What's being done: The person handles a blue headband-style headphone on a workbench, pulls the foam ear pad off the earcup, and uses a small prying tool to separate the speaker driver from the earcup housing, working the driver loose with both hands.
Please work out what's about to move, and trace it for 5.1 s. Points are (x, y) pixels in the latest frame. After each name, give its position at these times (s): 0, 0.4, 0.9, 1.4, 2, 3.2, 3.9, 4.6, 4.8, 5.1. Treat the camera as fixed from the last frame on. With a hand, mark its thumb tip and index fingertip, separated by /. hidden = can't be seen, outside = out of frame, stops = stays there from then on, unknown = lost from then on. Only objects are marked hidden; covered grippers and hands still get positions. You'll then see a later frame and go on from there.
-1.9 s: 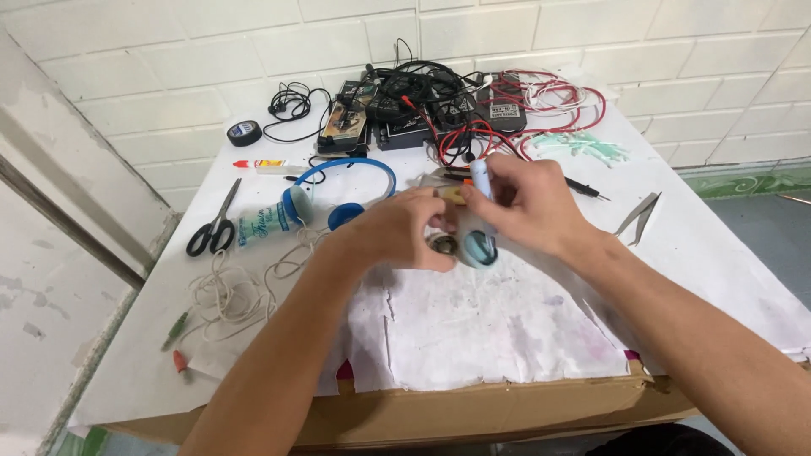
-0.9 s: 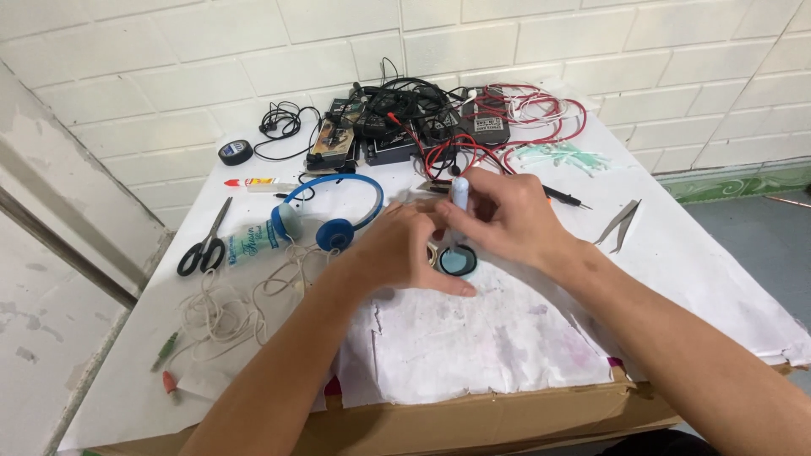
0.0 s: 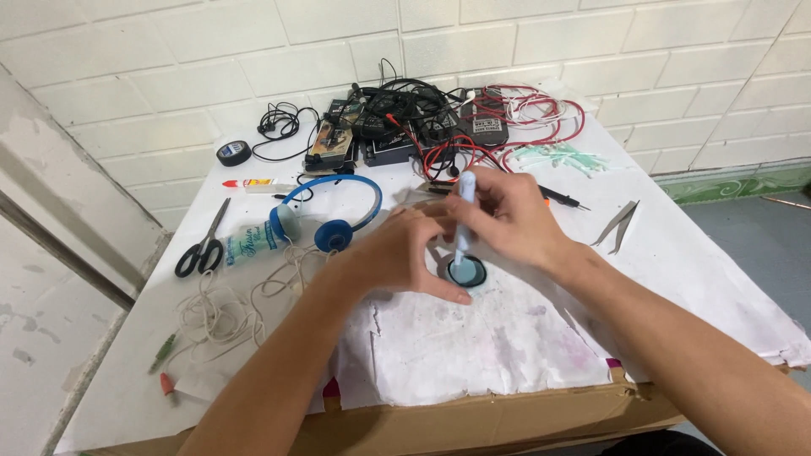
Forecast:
light blue pen-shaped prying tool: (465, 213) (469, 206) (461, 202) (475, 190) (477, 185) (469, 191) (473, 184) (480, 178) (479, 183) (473, 187)
round pale blue earcup cover: (466, 271) (461, 255) (463, 251) (453, 230) (444, 214) (469, 242) (447, 223) (431, 204) (429, 201) (421, 199)
left hand: (468, 301)/(453, 254) (455, 280)/(450, 245) (463, 254)/(437, 251) (442, 228)/(450, 211) (432, 221)/(435, 203) (485, 271)/(461, 239) (462, 242)/(446, 208) (435, 224)/(434, 177) (435, 222)/(432, 172) (428, 217)/(426, 169)
right hand: (450, 207)/(460, 211) (453, 210)/(477, 216) (445, 210)/(464, 208) (456, 189)/(475, 192) (459, 189)/(466, 181) (454, 197)/(477, 200) (456, 191)/(465, 190) (461, 184)/(461, 172) (461, 192)/(460, 177) (457, 194)/(452, 177)

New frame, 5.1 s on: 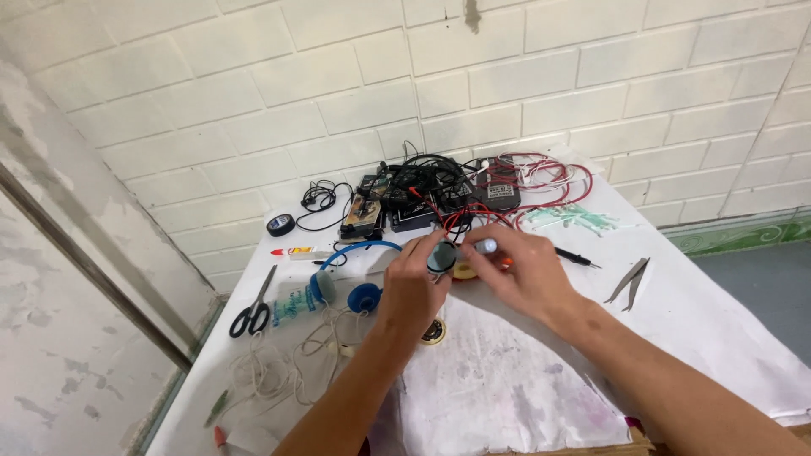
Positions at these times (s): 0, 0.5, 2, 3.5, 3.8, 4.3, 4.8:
round pale blue earcup cover: (441, 256) (439, 254) (436, 254) (443, 261) (441, 256) (440, 258) (460, 285)
left hand: (447, 271)/(443, 230) (444, 272)/(441, 229) (453, 263)/(436, 230) (457, 272)/(453, 232) (454, 269)/(447, 224) (455, 269)/(447, 233) (478, 298)/(472, 270)
right hand: (469, 253)/(464, 239) (471, 253)/(464, 241) (459, 259)/(453, 247) (470, 256)/(465, 244) (464, 259)/(461, 246) (471, 253)/(467, 241) (474, 247)/(485, 250)

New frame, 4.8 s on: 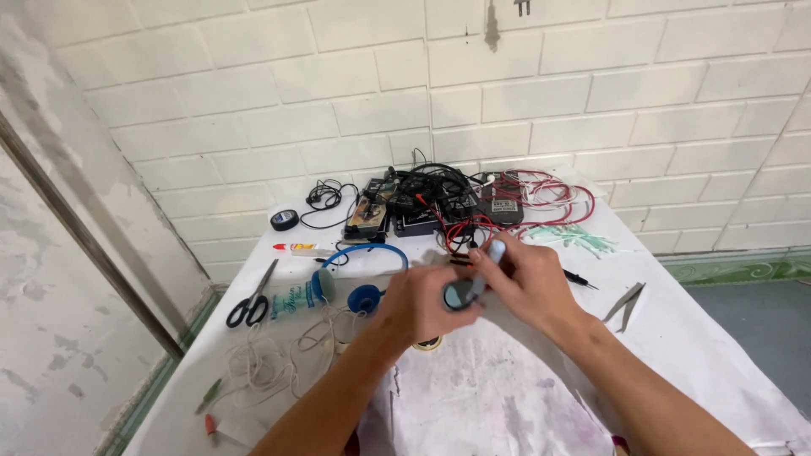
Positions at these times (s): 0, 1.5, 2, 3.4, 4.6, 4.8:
round pale blue earcup cover: (457, 294) (475, 310) (465, 314) (465, 311) (461, 306) (466, 302)
left hand: (474, 308)/(470, 280) (491, 333)/(470, 307) (491, 334)/(477, 291) (478, 337)/(459, 309) (487, 333)/(461, 296) (488, 315)/(464, 294)
right hand: (475, 258)/(486, 261) (478, 258)/(501, 267) (477, 262)/(500, 271) (465, 267)/(485, 279) (464, 267)/(483, 271) (462, 269)/(474, 269)

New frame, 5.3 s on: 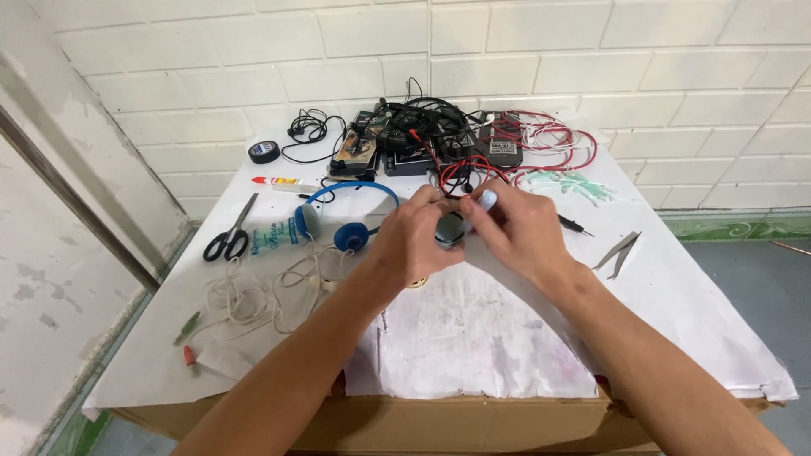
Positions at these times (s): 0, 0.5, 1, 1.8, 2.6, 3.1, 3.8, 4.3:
light blue pen-shaped prying tool: (484, 203) (476, 213) (484, 201) (480, 204) (494, 195) (491, 159) (472, 181) (483, 178)
round pale blue earcup cover: (450, 227) (442, 221) (448, 220) (436, 199) (438, 199) (419, 180) (424, 173) (428, 173)
left hand: (468, 243)/(457, 212) (452, 238)/(451, 202) (459, 238)/(462, 206) (441, 215)/(453, 174) (440, 218)/(453, 171) (406, 159)/(427, 151) (420, 169)/(419, 141) (430, 176)/(423, 141)
right hand: (465, 207)/(471, 200) (462, 210)/(459, 204) (466, 201)/(467, 190) (466, 201)/(465, 188) (477, 192)/(479, 188) (504, 155)/(508, 158) (477, 184)/(461, 169) (489, 178)/(478, 167)

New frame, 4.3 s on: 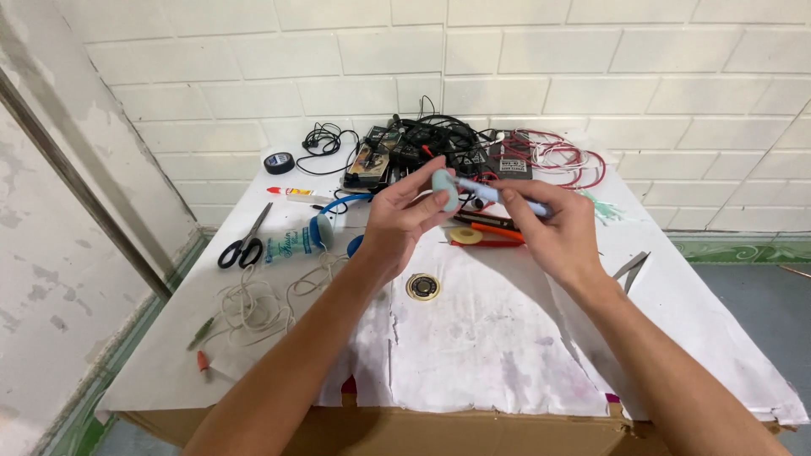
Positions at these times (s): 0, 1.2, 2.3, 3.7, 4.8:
light blue pen-shaped prying tool: (499, 196) (510, 189) (507, 208) (500, 208) (503, 215)
round pale blue earcup cover: (445, 190) (439, 181) (446, 193) (445, 196) (447, 210)
left hand: (447, 192)/(440, 159) (431, 179)/(441, 177) (432, 179)/(443, 159) (416, 170)/(452, 160) (433, 177)/(470, 181)
right hand: (505, 196)/(494, 185) (524, 191)/(508, 175) (513, 205)/(503, 193) (501, 203)/(502, 194) (500, 211)/(497, 200)

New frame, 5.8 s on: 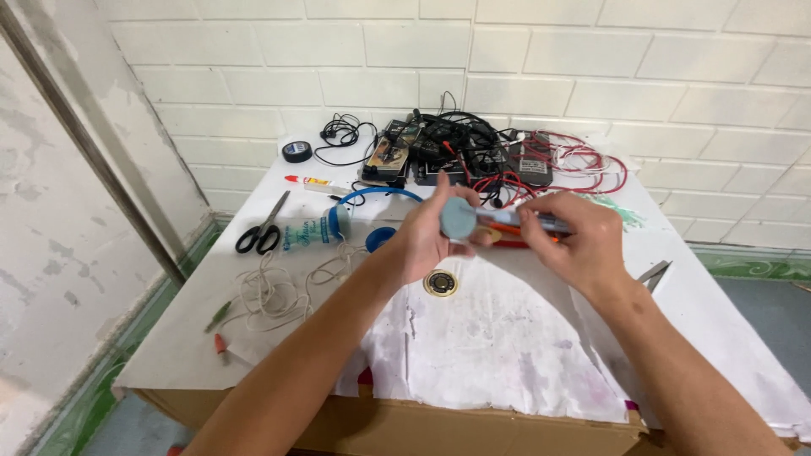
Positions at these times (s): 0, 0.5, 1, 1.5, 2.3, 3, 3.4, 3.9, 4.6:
light blue pen-shaped prying tool: (525, 220) (517, 236) (522, 218) (515, 195) (491, 197) (497, 189) (490, 194) (510, 183) (510, 183)
round pale blue earcup cover: (457, 218) (454, 226) (455, 228) (449, 187) (459, 191) (459, 189) (456, 191) (449, 189) (472, 164)
left hand: (437, 172)/(480, 199) (436, 175)/(477, 216) (462, 189)/(478, 211) (441, 178)/(441, 164) (452, 179)/(442, 165) (425, 160)/(454, 146) (421, 160)/(461, 136) (417, 164)/(458, 136) (399, 157)/(412, 125)
right hand: (523, 212)/(522, 206) (523, 227)/(521, 224) (529, 213)/(527, 204) (516, 202)/(515, 188) (506, 216)/(509, 228) (513, 212)/(504, 221) (504, 218)/(498, 225) (520, 206)/(520, 209) (519, 208)/(513, 211)

